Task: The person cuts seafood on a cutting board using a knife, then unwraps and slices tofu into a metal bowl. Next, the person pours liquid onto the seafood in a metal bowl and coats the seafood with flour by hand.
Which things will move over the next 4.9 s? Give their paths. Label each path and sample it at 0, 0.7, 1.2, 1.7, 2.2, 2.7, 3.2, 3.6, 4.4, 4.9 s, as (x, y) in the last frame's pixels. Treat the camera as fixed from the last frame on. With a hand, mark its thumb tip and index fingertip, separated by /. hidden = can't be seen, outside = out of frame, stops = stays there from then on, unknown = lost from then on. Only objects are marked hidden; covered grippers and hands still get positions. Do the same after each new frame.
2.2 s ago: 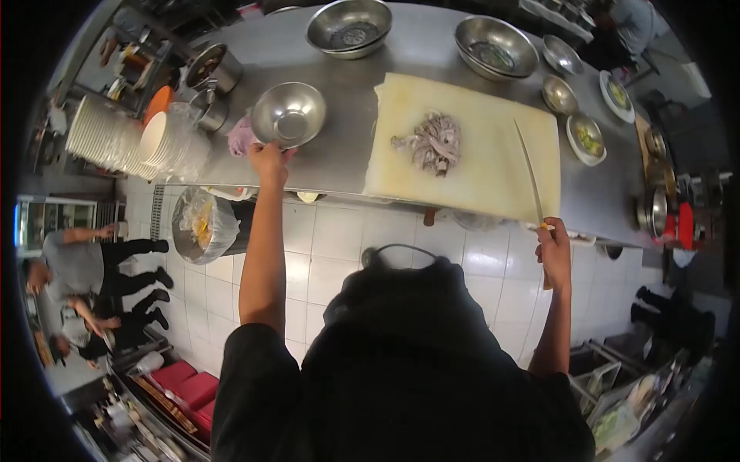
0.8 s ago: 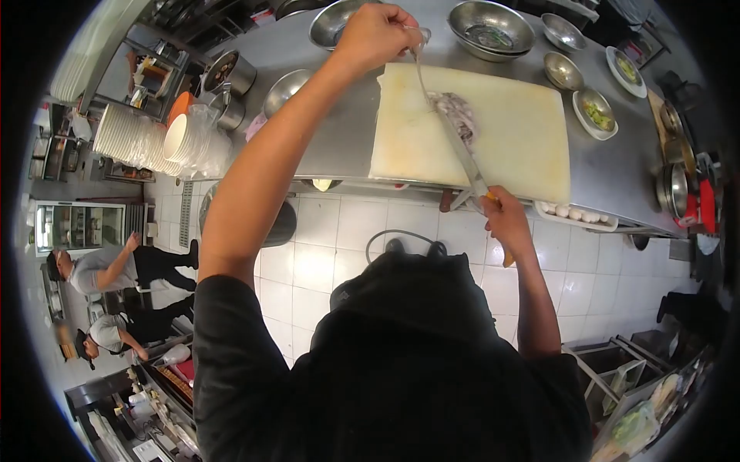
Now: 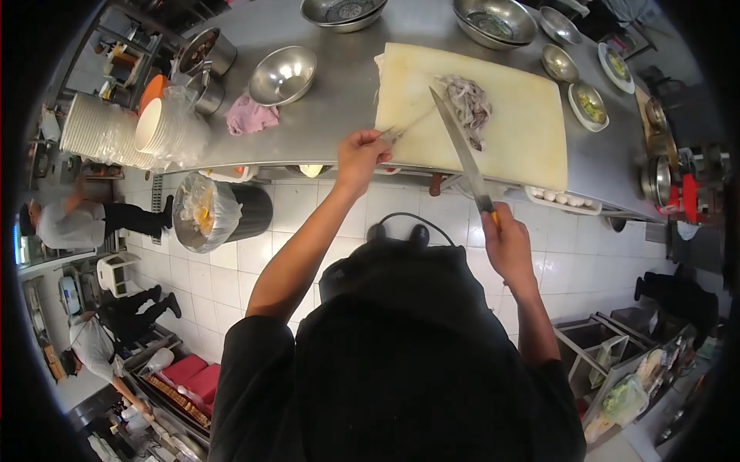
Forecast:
yellow-handled chef's knife: (474, 176) (473, 201) (458, 206) (460, 208) (499, 220) (454, 171) (451, 156) (537, 233) (534, 207) (482, 197)
squid tentacle strip: (405, 128) (410, 124) (409, 122) (413, 128) (423, 125) (425, 99) (301, 65) (283, 84) stops
squid tentacle strip: hidden hidden hidden hidden hidden hidden hidden hidden (434, 113) (406, 96)
left hand: (385, 140)/(382, 134) (409, 145)/(408, 131) (408, 141)/(407, 136) (410, 146)/(409, 142) (423, 136)/(425, 127) (427, 94)/(424, 89) (310, 64)/(303, 51) (491, 117)/(484, 111) (414, 97)/(410, 90) (400, 89)/(398, 84)
right hand: (488, 216)/(494, 211) (491, 238)/(497, 237) (480, 245)/(488, 248) (474, 236)/(482, 237) (509, 246)/(511, 254) (460, 189)/(460, 194) (460, 181)/(458, 187) (533, 254)/(530, 260) (532, 229)/(530, 238) (489, 219)/(488, 228)

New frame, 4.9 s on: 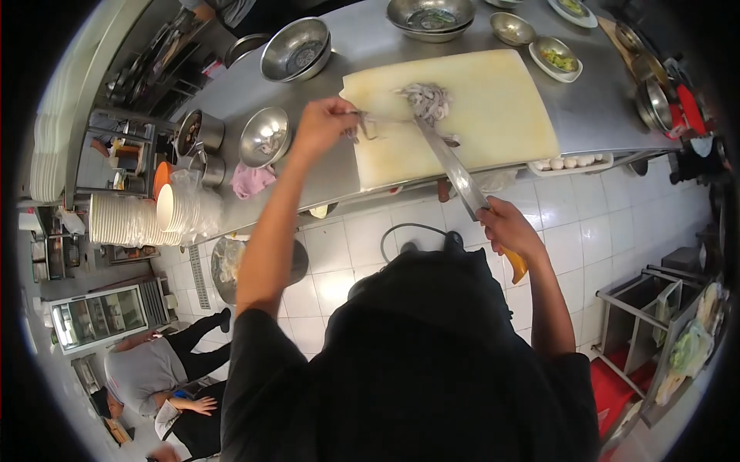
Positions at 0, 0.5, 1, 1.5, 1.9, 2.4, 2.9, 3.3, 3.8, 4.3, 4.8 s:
yellow-handled chef's knife: (468, 192) (472, 179) (461, 198) (429, 191) (451, 194) (457, 216) (444, 206) (475, 228) (476, 192) (423, 170) (394, 173)
squid tentacle strip: (365, 124) (383, 54) (374, 165) (371, 170) (319, 127) (389, 149) (385, 143) (388, 140) (412, 123) (350, 101) (271, 123)
left hand: (357, 119)/(355, 116) (367, 21)/(366, 23) (358, 194)/(355, 191) (361, 194)/(358, 190) (319, 116)/(315, 109) (386, 167)/(385, 160) (388, 164)/(386, 157) (386, 151)/(380, 138) (407, 117)/(402, 116) (352, 99)/(347, 96) (277, 122)/(270, 113)
right hand: (481, 212)/(484, 220) (482, 203)/(485, 212) (481, 230)/(488, 232) (446, 215)/(453, 214) (467, 219)/(475, 220) (477, 241)/(483, 241) (462, 228)/(467, 226) (499, 253)/(505, 252) (488, 207)/(490, 215) (439, 186)/(442, 194) (406, 188)/(414, 192)

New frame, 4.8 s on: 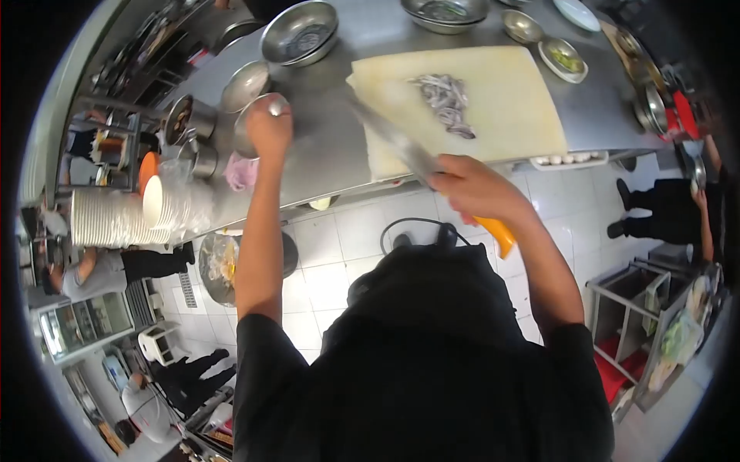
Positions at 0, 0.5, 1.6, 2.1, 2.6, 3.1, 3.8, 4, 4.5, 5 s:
yellow-handled chef's knife: (423, 164) (556, 212) (544, 191) (488, 186) (466, 160) (490, 195) (475, 205) (466, 201) stops
squid tentacle strip: hidden hidden (412, 15) (409, 132) (401, 142) (375, 129) (402, 135) stops
left hand: (283, 106)/(275, 96) (473, 130)/(467, 129) outside (394, 148)/(401, 141) (393, 159)/(391, 149) (372, 129)/(369, 129) (401, 152)/(395, 144) (399, 154)/(397, 146) (401, 156)/(398, 150) (401, 156)/(399, 152)
right hand: (437, 180)/(442, 184) (560, 230)/(555, 241) (548, 208)/(546, 218) (505, 214)/(510, 220) (483, 184)/(488, 181) (509, 213)/(514, 214) (498, 229)/(505, 232) (490, 224)/(497, 225) (491, 229)/(497, 230) (481, 224)/(487, 224)

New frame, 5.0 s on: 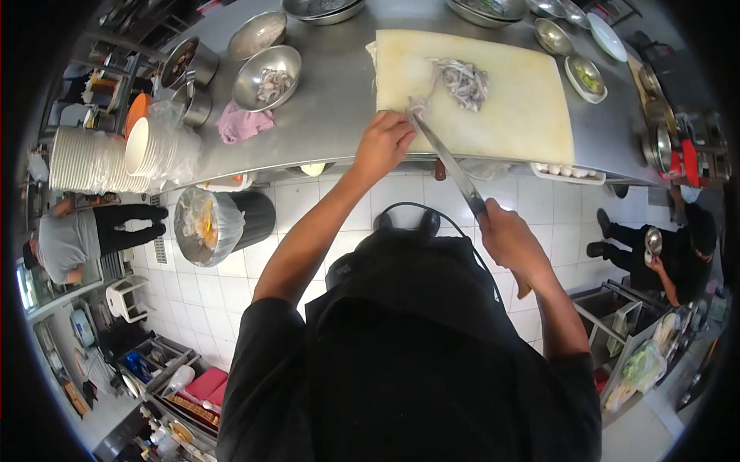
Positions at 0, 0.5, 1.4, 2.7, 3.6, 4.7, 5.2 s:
yellow-handled chef's knife: (469, 193) (506, 204) (386, 127) (545, 192) (526, 182) (485, 183) (478, 191)
squid tentacle strip: (416, 109) (431, 121) (303, 46) hidden hidden hidden hidden
squid tentacle strip: hidden hidden hidden (467, 79) (422, 63) (417, 106) (414, 112)
left hand: (413, 133)/(412, 128) (427, 125)/(428, 109) (307, 51)/(300, 45) (463, 89)/(464, 82) (414, 54)/(410, 57) (422, 125)/(419, 115) (418, 139)/(417, 132)
right hand: (485, 217)/(490, 218) (518, 226)/(520, 239) (398, 137)/(397, 142) (547, 209)/(541, 215) (527, 204)/(526, 212) (499, 213)/(504, 214) (502, 225)/(506, 226)

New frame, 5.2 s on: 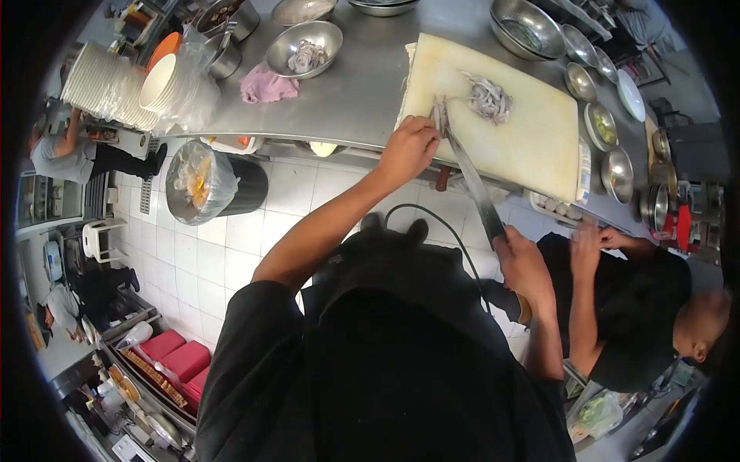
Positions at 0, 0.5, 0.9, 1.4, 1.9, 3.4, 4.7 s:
yellow-handled chef's knife: (482, 203) (476, 202) (485, 234) (499, 226) (511, 236) (591, 255) (562, 181)
tube of white tofu: (584, 173) (584, 173) (584, 173) (584, 173) (584, 173) (574, 152) (556, 149)
squid tentacle strip: (439, 115) (441, 117) (442, 117) (438, 100) hidden hidden hidden
left hand: (437, 142)/(437, 135) (438, 143)/(439, 138) (431, 126)/(433, 122) (431, 104)/(433, 102) (309, 37)/(308, 27) (562, 157)/(570, 141) (547, 156)/(556, 140)
right hand: (499, 240)/(502, 242) (492, 239)/(495, 246) (497, 261)/(500, 262) (499, 250)/(497, 263) (508, 255)/(503, 263) (586, 282)/(584, 284) (565, 213)/(566, 207)

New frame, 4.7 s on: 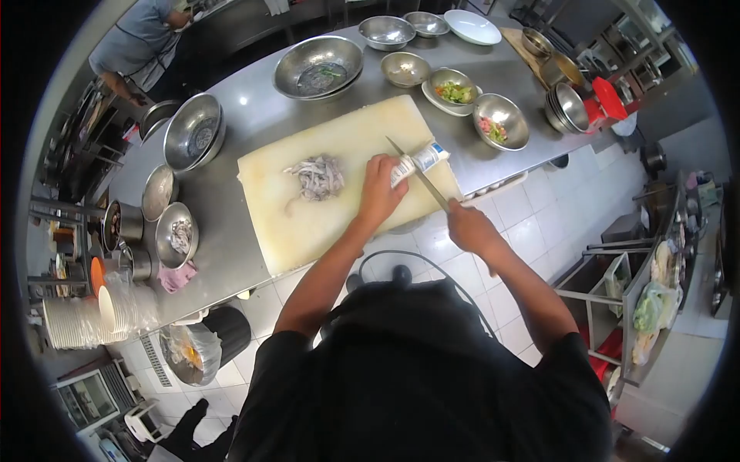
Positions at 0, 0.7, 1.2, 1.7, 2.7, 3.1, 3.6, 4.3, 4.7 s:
yellow-handled chef's knife: (434, 191) (472, 159) (467, 151) (467, 151) (467, 151) (467, 151) (467, 151) (467, 151) (462, 139)
tube of white tofu: (407, 167) (384, 173) (419, 187) (395, 218) (177, 383) (179, 395) (233, 412) (266, 357) (372, 257)
clear printed tofu wrapper: hidden hidden (419, 178) (390, 204) (180, 337) (156, 383) (149, 378) hidden hidden
left hand: (402, 181)/(397, 162) (386, 156)/(370, 138) (401, 165)/(407, 165) (360, 203)/(376, 191) (184, 349)/(188, 317) (173, 375)/(170, 345) (227, 406)/(225, 389) (241, 360)/(257, 336) (325, 254)/(356, 229)
right hand: (455, 219)/(455, 210) (485, 192)/(490, 179) (432, 184)/(432, 174) (399, 190)/(402, 188) (165, 349)/(164, 339) (137, 380)/(133, 370) (133, 372)/(135, 366) (420, 177)/(418, 172) (475, 161)/(479, 148)

